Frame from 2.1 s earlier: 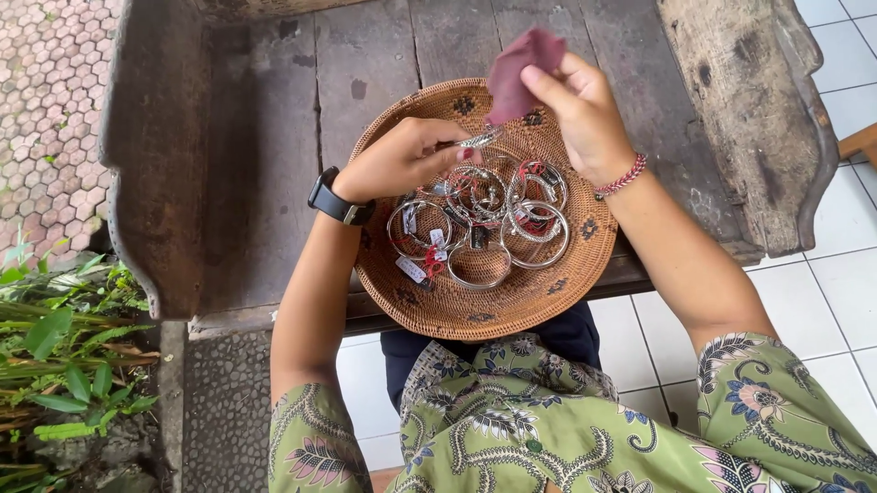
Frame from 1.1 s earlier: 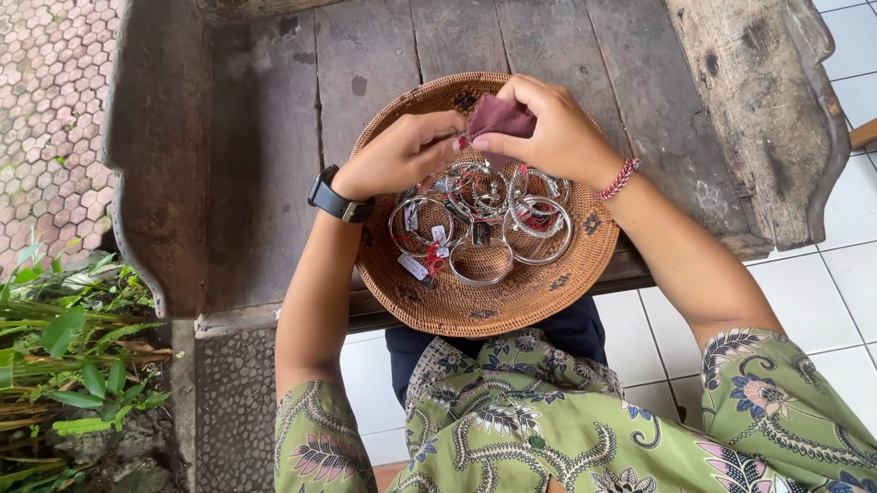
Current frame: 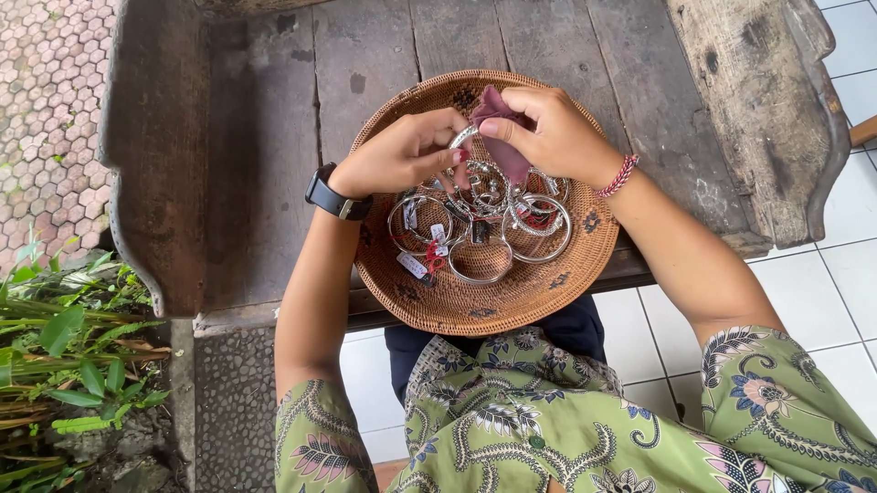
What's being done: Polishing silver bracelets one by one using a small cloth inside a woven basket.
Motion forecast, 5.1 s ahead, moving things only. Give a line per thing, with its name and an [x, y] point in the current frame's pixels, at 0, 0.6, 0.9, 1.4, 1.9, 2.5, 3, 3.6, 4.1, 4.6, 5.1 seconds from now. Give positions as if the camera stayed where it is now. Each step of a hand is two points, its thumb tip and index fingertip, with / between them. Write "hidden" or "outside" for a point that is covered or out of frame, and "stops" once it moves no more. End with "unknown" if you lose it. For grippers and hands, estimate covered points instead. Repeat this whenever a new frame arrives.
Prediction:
maroon polishing cloth: [503, 134] [498, 141] [495, 149] [496, 148] [494, 148] [501, 145] [502, 127] [496, 139] stops
wide silver bracelet: [469, 138] [471, 148] [469, 159] [469, 157] [467, 158] [464, 142] [466, 131] [474, 161] [474, 168] [475, 178] [474, 169]
left hand: [464, 155]/[468, 154] [469, 164]/[475, 165] [468, 171]/[474, 171] [469, 168]/[477, 169] [470, 172]/[480, 169] [462, 157]/[474, 159] [463, 151]/[463, 152] [470, 167]/[470, 177] [471, 174]/[465, 181] [467, 175]/[472, 173] [467, 165]/[471, 168]
right hand: [482, 126]/[512, 134] [480, 133]/[494, 160] [474, 141]/[501, 164] [476, 149]/[507, 166] [481, 144]/[504, 163] [479, 124]/[483, 145] [489, 118]/[481, 130] [476, 138]/[501, 154] [475, 146]/[508, 167] [474, 149]/[506, 170] [478, 140]/[504, 165]

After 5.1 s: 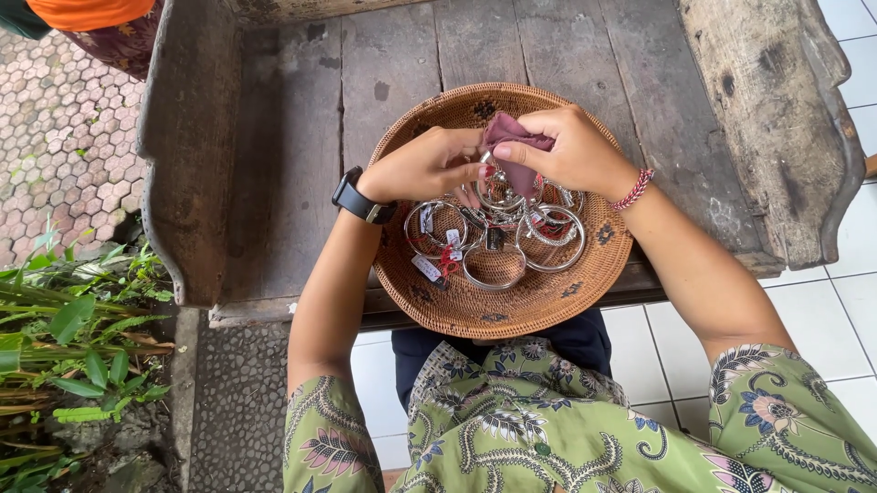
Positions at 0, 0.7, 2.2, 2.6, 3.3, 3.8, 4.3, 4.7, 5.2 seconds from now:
maroon polishing cloth: [514, 151] [525, 124] [520, 149] stops
wide silver bracelet: [495, 175] [497, 138] [497, 165] [496, 149] [496, 149] [496, 144] [496, 143] [496, 149] [494, 153]
left hand: [489, 171]/[492, 174] [495, 156]/[488, 155] [495, 171]/[489, 167] [493, 161]/[487, 162] [491, 161]/[487, 163] [490, 159]/[486, 161] [491, 158]/[485, 158] [493, 163]/[489, 163] [492, 165]/[484, 167]
right hand: [500, 148]/[523, 173] [513, 121]/[510, 127] [507, 138]/[514, 160] [512, 124]/[520, 156] [512, 120]/[524, 155] [514, 122]/[505, 142] [518, 124]/[505, 137] [510, 125]/[517, 158] [504, 130]/[517, 161]

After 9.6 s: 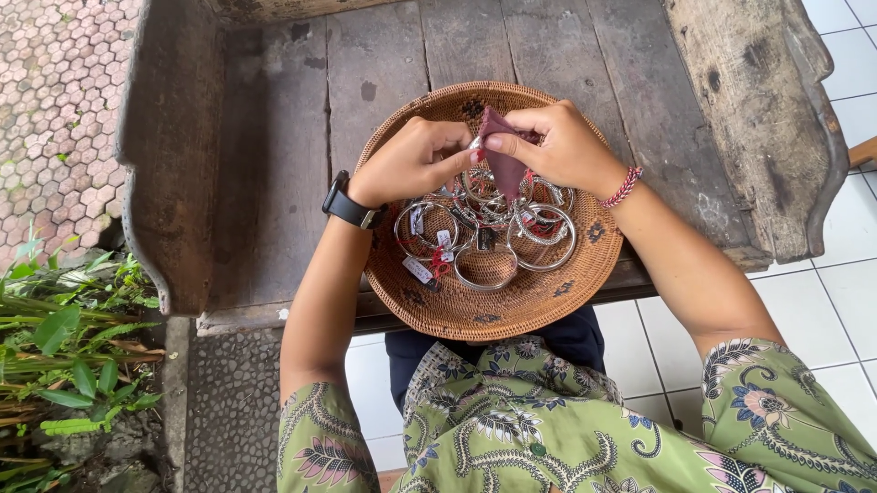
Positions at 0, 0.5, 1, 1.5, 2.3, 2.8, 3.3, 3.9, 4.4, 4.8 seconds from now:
wide silver bracelet: [478, 147] [479, 147] [480, 146] [478, 150] [481, 146] [481, 144] [480, 150] [479, 146] [481, 150] [480, 129]
left hand: [474, 156]/[470, 167] [475, 157]/[469, 166] [473, 150]/[470, 163] [478, 157]/[473, 168] [474, 154]/[471, 166] [469, 150]/[463, 165] [475, 152]/[471, 157] [463, 139]/[465, 148] [478, 158]/[478, 157] [463, 138]/[466, 133]
right hand: [492, 139]/[504, 158] [494, 136]/[506, 159] [492, 132]/[497, 150] [494, 139]/[510, 167] [498, 128]/[503, 154] [494, 128]/[487, 141] [490, 130]/[498, 157] [500, 134]/[475, 113] [488, 135]/[499, 154] [503, 127]/[482, 108]

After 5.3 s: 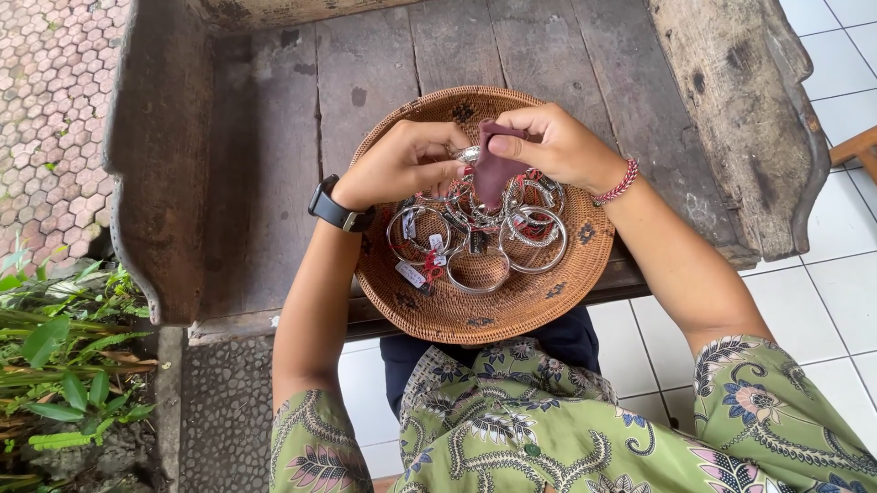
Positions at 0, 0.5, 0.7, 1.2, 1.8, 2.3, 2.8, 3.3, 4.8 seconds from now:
maroon polishing cloth: [497, 160] [505, 173] [495, 173] [494, 178] [506, 173] [519, 164] [502, 165] [494, 176] [495, 151]
left hand: [465, 171]/[469, 166] [467, 173]/[465, 176] [470, 179]/[466, 181] [473, 173]/[469, 180] [471, 182]/[464, 198] [465, 184]/[468, 199] [471, 170]/[478, 182] [470, 175]/[467, 194] [464, 155]/[467, 172]
right hand: [488, 142]/[490, 158] [485, 151]/[488, 172] [486, 161]/[497, 169] [482, 169]/[483, 180] [490, 155]/[491, 173] [501, 141]/[495, 168] [490, 139]/[482, 158] [480, 161]/[487, 172] [481, 143]/[477, 171]

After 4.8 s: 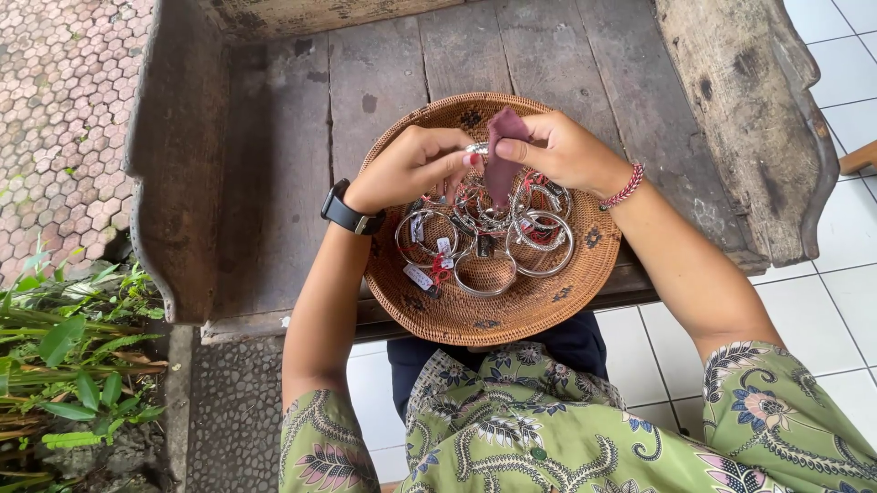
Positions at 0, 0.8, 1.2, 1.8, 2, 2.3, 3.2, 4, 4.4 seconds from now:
wide silver bracelet: [478, 152] [478, 151] [475, 158] [474, 162] [475, 165] [476, 157] [474, 170] [475, 151] [474, 129]
left hand: [473, 157]/[475, 174] [476, 169]/[485, 154] [477, 169]/[479, 168] [477, 174]/[480, 167] [478, 178]/[482, 170] [478, 177]/[481, 171] [475, 182]/[473, 182] [472, 158]/[475, 172] [462, 133]/[467, 146]
right hand: [489, 145]/[485, 173] [497, 131]/[493, 161] [499, 140]/[513, 175] [484, 160]/[494, 171] [486, 153]/[505, 183] [497, 145]/[507, 178] [480, 160]/[494, 182] [488, 147]/[491, 163] [491, 134]/[489, 140]

